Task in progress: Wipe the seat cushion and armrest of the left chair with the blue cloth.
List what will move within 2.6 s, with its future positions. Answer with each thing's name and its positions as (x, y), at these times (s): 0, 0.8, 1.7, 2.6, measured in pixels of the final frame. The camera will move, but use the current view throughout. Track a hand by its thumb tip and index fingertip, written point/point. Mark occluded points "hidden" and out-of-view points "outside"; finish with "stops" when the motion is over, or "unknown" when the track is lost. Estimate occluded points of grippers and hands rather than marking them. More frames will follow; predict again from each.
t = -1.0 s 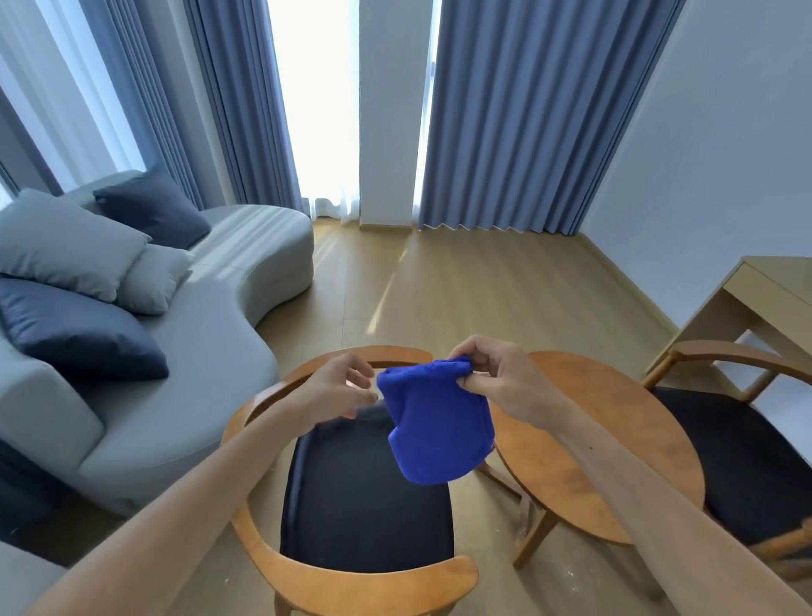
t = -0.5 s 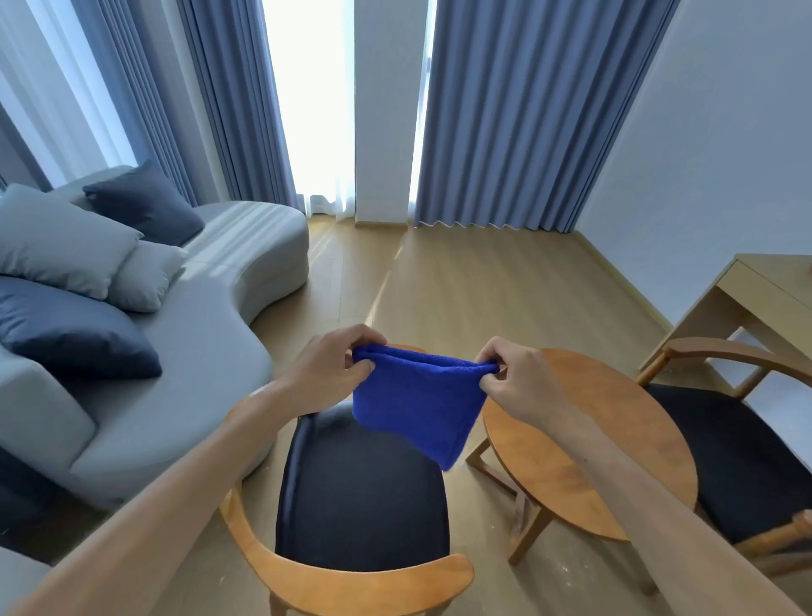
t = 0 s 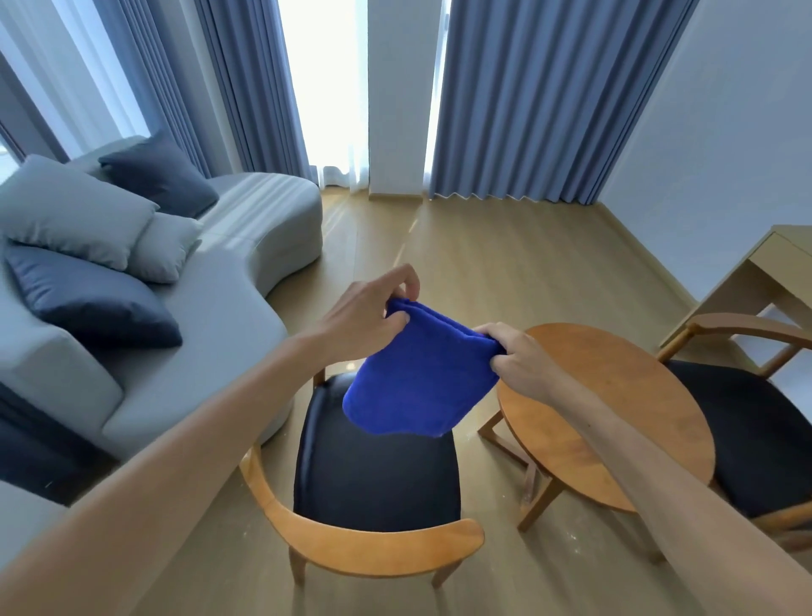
blue cloth: (419, 373) (429, 358) (715, 436) (718, 406)
left hand: (395, 311)/(413, 301) (372, 316)/(386, 295) (654, 404)/(655, 390) (674, 397)/(677, 391)
right hand: (496, 364)/(464, 342) (473, 338)/(462, 332) (757, 426)/(757, 414) (750, 402)/(739, 397)

